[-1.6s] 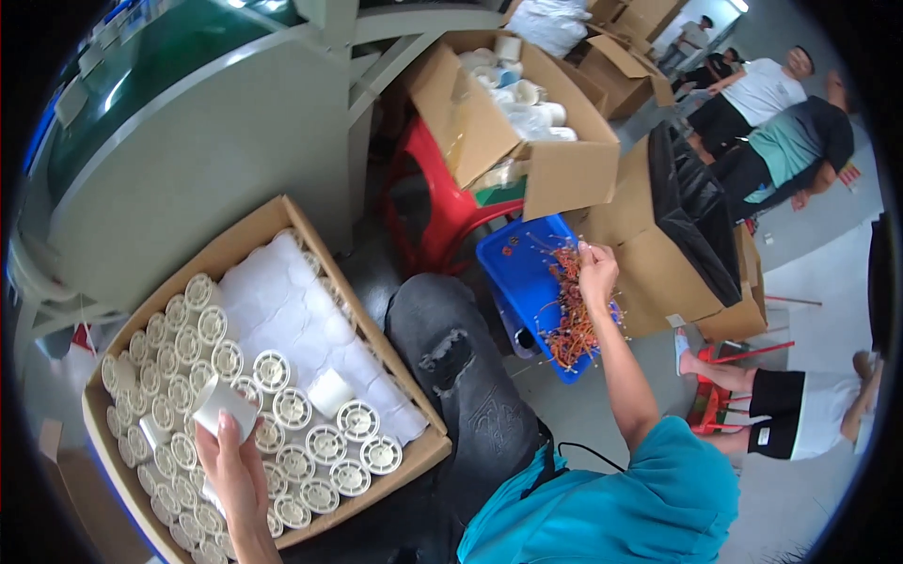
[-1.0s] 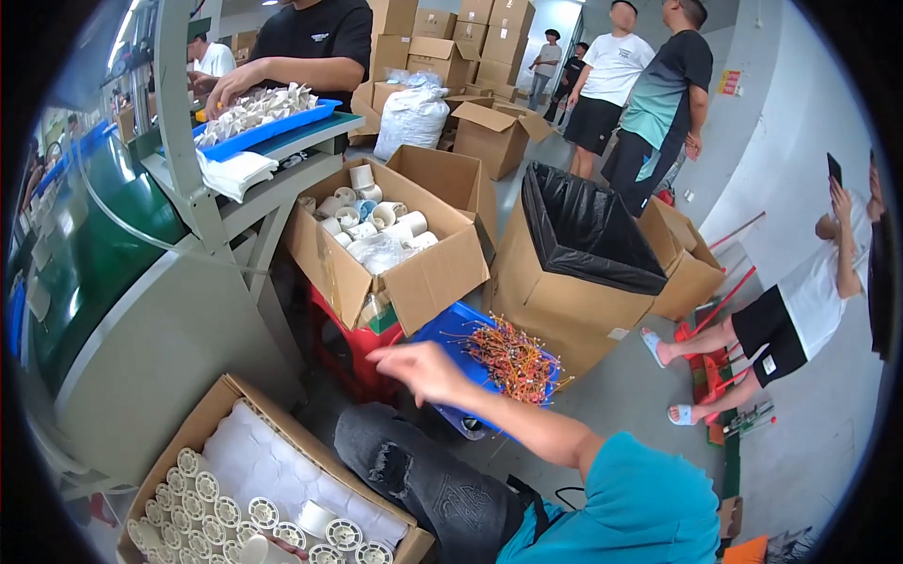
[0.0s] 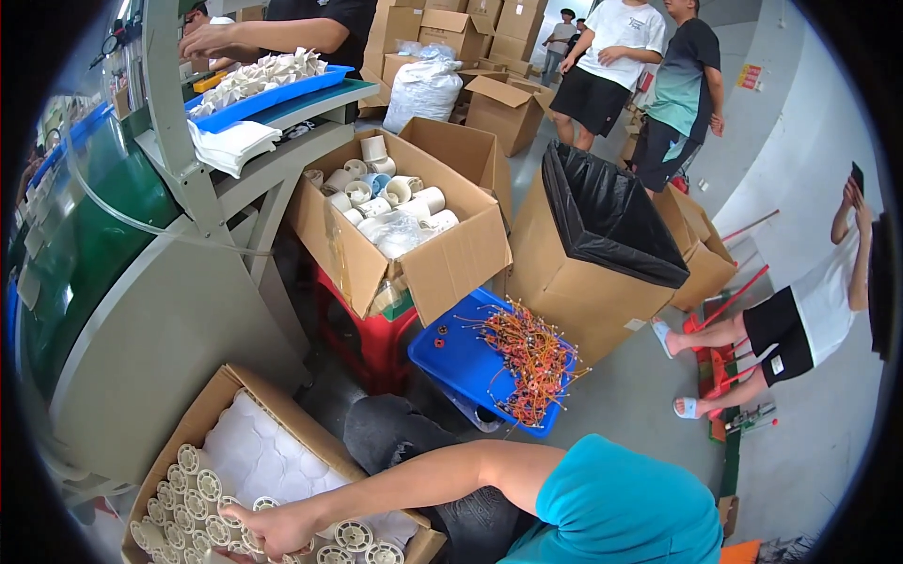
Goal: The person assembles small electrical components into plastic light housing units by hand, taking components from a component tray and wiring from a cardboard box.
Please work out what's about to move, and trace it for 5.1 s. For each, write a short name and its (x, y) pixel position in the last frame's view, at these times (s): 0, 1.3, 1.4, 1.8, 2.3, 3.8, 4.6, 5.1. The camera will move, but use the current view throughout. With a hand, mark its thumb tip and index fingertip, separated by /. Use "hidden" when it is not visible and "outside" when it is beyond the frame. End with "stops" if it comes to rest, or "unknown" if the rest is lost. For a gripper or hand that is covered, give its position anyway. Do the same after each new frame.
white plastic light housing: (219, 560) (225, 563) (227, 563) (234, 561) (231, 558) (255, 556) (251, 554) hidden
left hand: outside (243, 546)/(205, 544) (243, 546)/(205, 544) (248, 551)/(210, 541) (251, 548)/(212, 540) (268, 548)/(238, 541) (269, 546)/(232, 537) unknown
right hand: (273, 551)/(225, 515) (256, 543)/(232, 533) (258, 546)/(234, 536) (259, 547)/(236, 534) (259, 549)/(241, 536) (257, 558)/(243, 540) (258, 563)/(251, 558) (428, 386)/(422, 378)

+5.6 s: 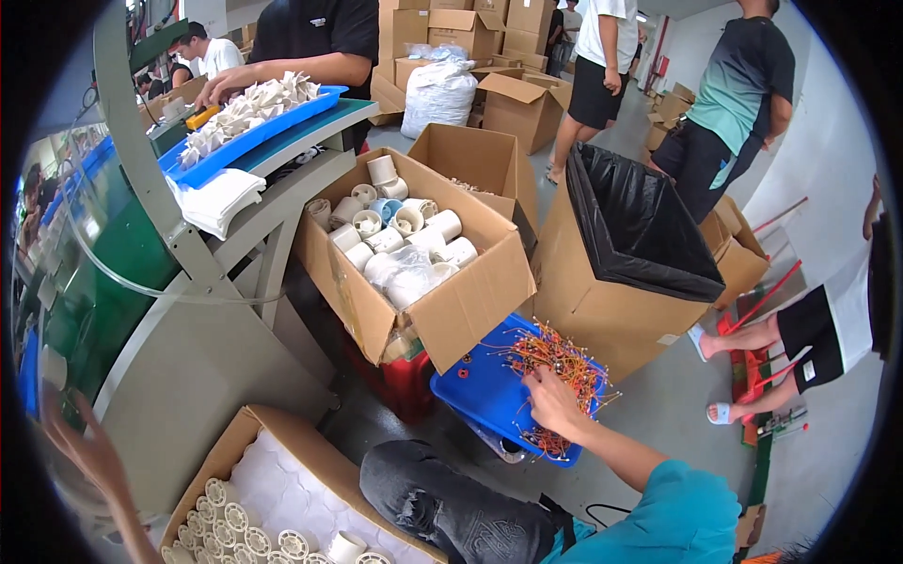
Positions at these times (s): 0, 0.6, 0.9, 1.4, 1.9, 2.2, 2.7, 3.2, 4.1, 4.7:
white plastic light housing: (347, 547) (342, 560) (330, 559) outside outside outside outside outside outside outside
small component with orange wires: hidden hidden (520, 380) (348, 483) (250, 551) (263, 543) (256, 555) (236, 550) outside outside
left hand: (72, 396)/(48, 384) (355, 546)/(334, 529) (348, 546)/(325, 535) outside/(260, 554) outside outside/(233, 557) outside outside outside outside
right hand: (537, 399)/(529, 381) (534, 397)/(533, 390) (528, 383)/(532, 371) (365, 489)/(345, 471) (257, 554)/(246, 546) (257, 537)/(244, 528) (262, 551)/(243, 547) (252, 542)/(237, 539) outside outside

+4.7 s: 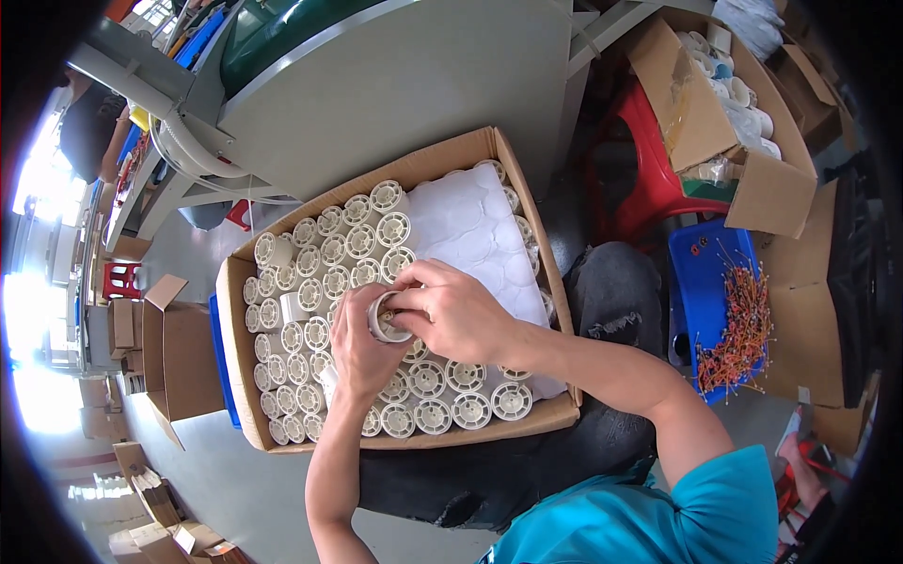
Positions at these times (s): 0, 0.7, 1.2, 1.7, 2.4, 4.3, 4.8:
white plastic light housing: (391, 317) (387, 309) (396, 317) (397, 324) (407, 320) hidden (237, 18)
right hand: (401, 321)/(393, 308) (403, 324)/(392, 308) (404, 323)/(397, 311) (405, 333)/(395, 320) (410, 326)/(400, 322) (455, 215)/(452, 196) (470, 201)/(463, 169)

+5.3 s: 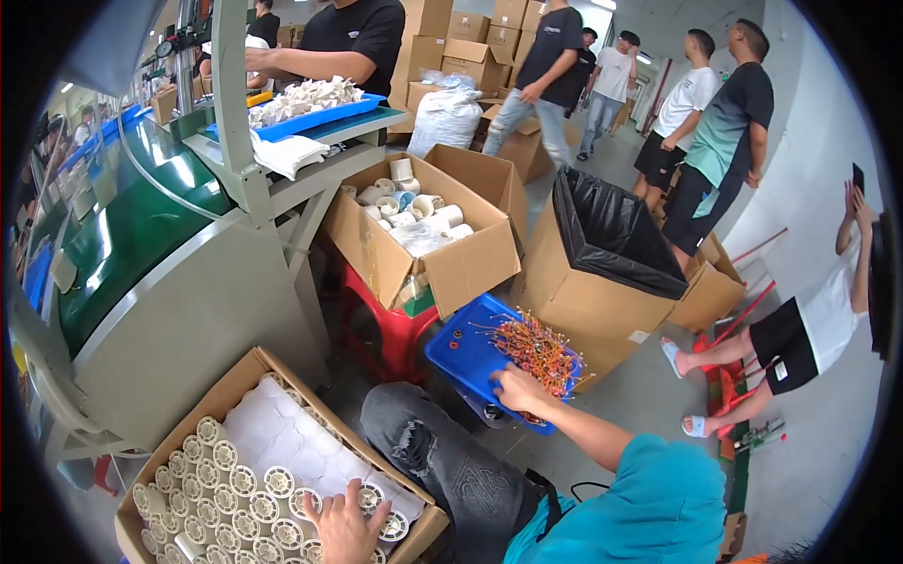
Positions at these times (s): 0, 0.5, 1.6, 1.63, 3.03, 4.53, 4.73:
white plastic light housing: (367, 498) (318, 493) (304, 514) (304, 517) (226, 515) (260, 521) (272, 518)
small component with orange wires: hidden hidden (489, 351) (471, 353) (243, 457) (250, 496) (263, 511)
left hand: (388, 509)/(353, 480) (318, 505)/(296, 496) (335, 522)/(303, 492) (334, 525)/(301, 493) (247, 513)/(206, 497) (281, 516)/(245, 497) (288, 517)/(253, 495)
right hand: (498, 384)/(493, 376) (518, 385)/(515, 376) (507, 333)/(506, 315) (487, 343)/(484, 325) (254, 453)/(242, 436) (268, 499)/(254, 493) (267, 510)/(259, 503)

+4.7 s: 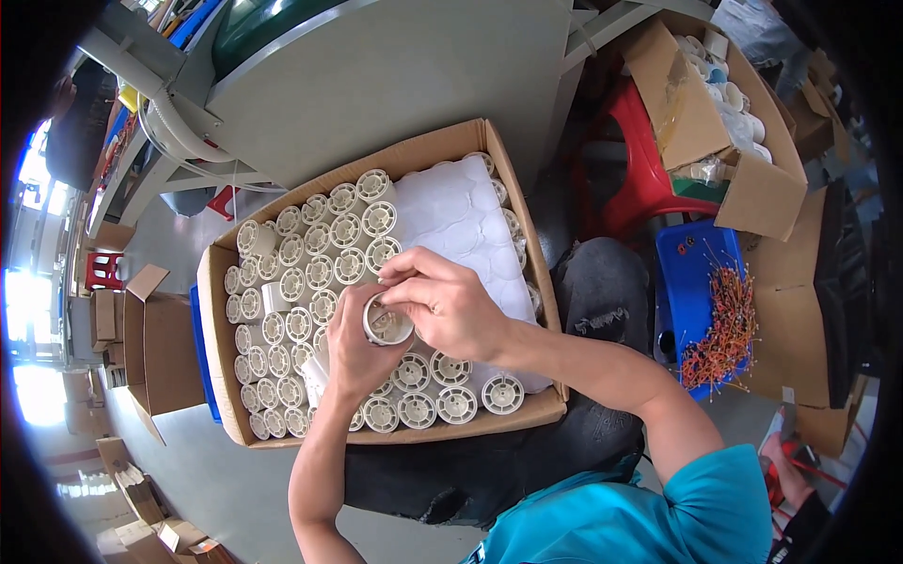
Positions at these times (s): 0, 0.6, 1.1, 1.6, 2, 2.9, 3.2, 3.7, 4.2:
white plastic light housing: (388, 319) (372, 307) (394, 321) (392, 321) (393, 323) (397, 331) (386, 320) (220, 7) outside
left hand: (406, 323)/(383, 285) (396, 317)/(367, 282) (411, 330)/(390, 290) (417, 329)/(388, 290) (413, 332)/(392, 292) (411, 334)/(393, 298) (409, 330)/(380, 286) (249, 2)/(198, 12) (352, 90)/(333, 64)
right hand: (390, 312)/(385, 301) (395, 311)/(388, 286) (396, 325)/(389, 310) (396, 325)/(381, 314) (399, 327)/(384, 320) (399, 333)/(394, 328) (394, 322)/(384, 313) (420, 242)/(412, 211) (518, 157)/(504, 140)

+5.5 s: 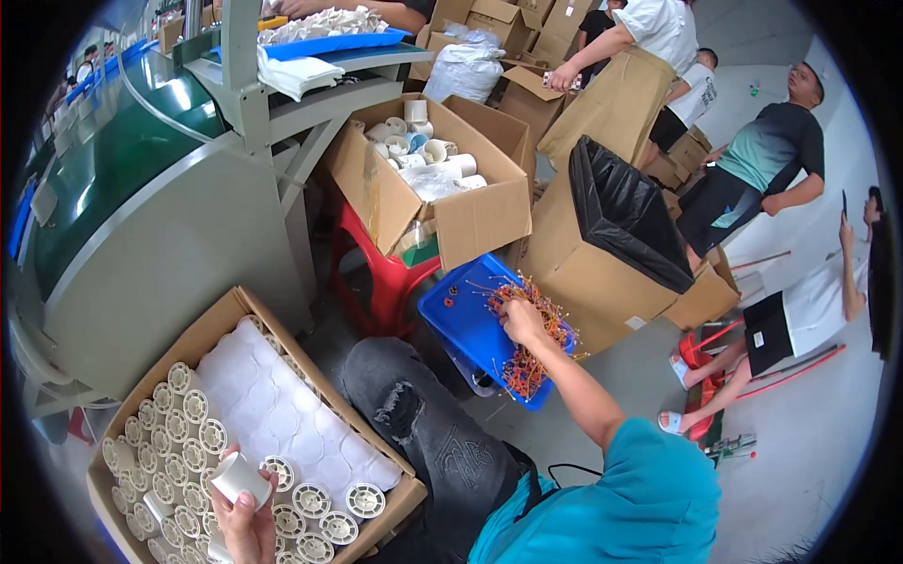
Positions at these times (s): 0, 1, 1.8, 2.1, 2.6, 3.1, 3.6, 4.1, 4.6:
white plastic light housing: (241, 481) (264, 503) (210, 482) (215, 486) (226, 482) (237, 485) (233, 495) (246, 489) (249, 488)
small component with orange wires: hidden (306, 428) (224, 417) (226, 458) (230, 461) (234, 485) (238, 489) (242, 492) hidden
left hand: (243, 489)/(229, 452) (291, 512)/(263, 474) (237, 473)/(199, 460) (235, 474)/(196, 461) (244, 485)/(205, 462) (249, 483)/(215, 461) (248, 491)/(212, 465) (259, 482)/(229, 468) (263, 481)/(229, 466)
right hand: (504, 321)/(500, 311) (329, 425)/(309, 410) (240, 416)/(219, 401) (246, 454)/(222, 442) (244, 464)/(220, 449) (243, 497)/(233, 490) (243, 496)/(234, 489) (253, 492)/(240, 489) (250, 489)/(240, 487)

